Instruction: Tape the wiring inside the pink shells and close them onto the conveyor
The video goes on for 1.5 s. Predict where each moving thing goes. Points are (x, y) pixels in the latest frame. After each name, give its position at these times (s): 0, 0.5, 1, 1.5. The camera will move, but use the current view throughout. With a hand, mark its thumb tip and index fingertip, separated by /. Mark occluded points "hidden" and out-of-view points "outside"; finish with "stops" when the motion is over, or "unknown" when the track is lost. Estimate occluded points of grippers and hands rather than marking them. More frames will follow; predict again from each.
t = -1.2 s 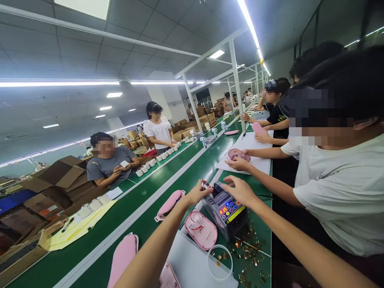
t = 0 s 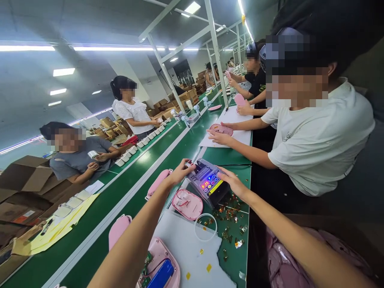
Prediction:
left hand: (196, 165)/(193, 162) (198, 166)/(193, 160) (191, 162)/(185, 155) (169, 183)/(169, 177)
right hand: (218, 173)/(212, 167) (218, 171)/(213, 165) (219, 171)/(215, 166) (226, 186)/(226, 195)

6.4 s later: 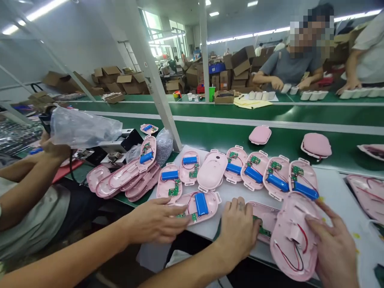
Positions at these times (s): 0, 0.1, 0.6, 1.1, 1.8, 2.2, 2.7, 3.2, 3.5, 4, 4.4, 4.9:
pink lid with red wires: (295, 236) (290, 233) (286, 227) (306, 248) (347, 270) (355, 253) (343, 241) (324, 215) (318, 200) (336, 202) (342, 209) (314, 201)
pink shell with battery and circuit board: (264, 222) (260, 221) (260, 221) (260, 221) (260, 221) (260, 221) (295, 229) (317, 234) stops
pink shell with battery and circuit board: (212, 170) (212, 170) (215, 160) (233, 205) (247, 210) (244, 204) stops
left hand: (255, 215)/(247, 207) (232, 188)/(225, 176) (217, 167)/(206, 150) (230, 198)/(229, 189) (239, 208)/(237, 190) (278, 222)/(276, 212) (277, 212)/(276, 211) (288, 195)/(291, 199) (288, 191)/(294, 194) (291, 196)/(295, 197) (291, 195)/(295, 197) (288, 196)/(292, 200)
right hand: (309, 217)/(320, 208) (297, 207)/(308, 199) (300, 205)/(308, 197) (320, 225)/(330, 212) (354, 240)/(364, 224) (355, 224)/(363, 203) (339, 209)/(341, 189) (324, 198)/(312, 176) (320, 179)/(312, 161) (367, 211)/outside (366, 223)/outside (318, 197)/(301, 181)

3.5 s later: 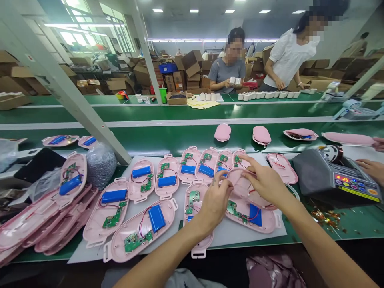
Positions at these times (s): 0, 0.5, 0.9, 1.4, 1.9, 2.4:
pink lid with red wires: (247, 188) (257, 186) (261, 190) (244, 191) (249, 194) (238, 185)
left hand: (229, 187)/(233, 188) (230, 191)/(233, 191) (230, 190)/(233, 191) (230, 191)/(232, 193) (228, 193)/(231, 195) (229, 190)/(232, 192)
right hand: (246, 171)/(241, 157) (272, 187)/(291, 176) (273, 196)/(293, 188) (246, 187)/(232, 178) (259, 196)/(259, 176) (241, 181)/(233, 163)

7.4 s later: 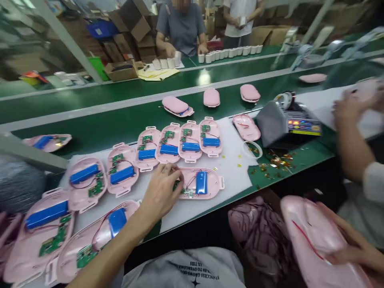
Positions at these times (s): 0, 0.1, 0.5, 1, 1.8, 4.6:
pink shell with battery and circuit board: (195, 184) (194, 184) (186, 191) stops
pink lid with red wires: hidden (283, 218) (210, 179) (187, 179) (174, 174) (174, 169)
left hand: (183, 178)/(184, 181) (181, 177)/(184, 180) (166, 183)/(171, 184) (168, 183)/(172, 185) (168, 176)/(167, 176) (166, 168)/(161, 167)

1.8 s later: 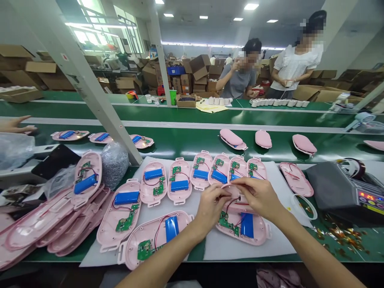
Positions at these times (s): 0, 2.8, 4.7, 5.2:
pink lid with red wires: (237, 197) (236, 190) hidden (233, 186)
left hand: (229, 196)/(229, 196) (226, 188)/(216, 185) unknown
right hand: (239, 185)/(230, 184) (352, 208)/(346, 212) (378, 205)/(366, 208) (352, 206)/(345, 210)

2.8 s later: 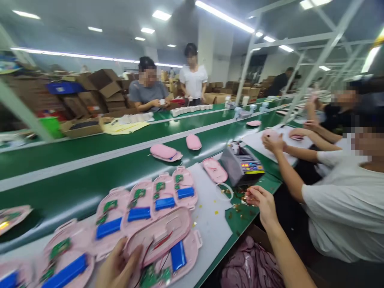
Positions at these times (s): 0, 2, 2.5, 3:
right hand: (252, 188)/(252, 191) (263, 174)/(261, 177) (252, 185)/(252, 187) (145, 272)/(144, 280)

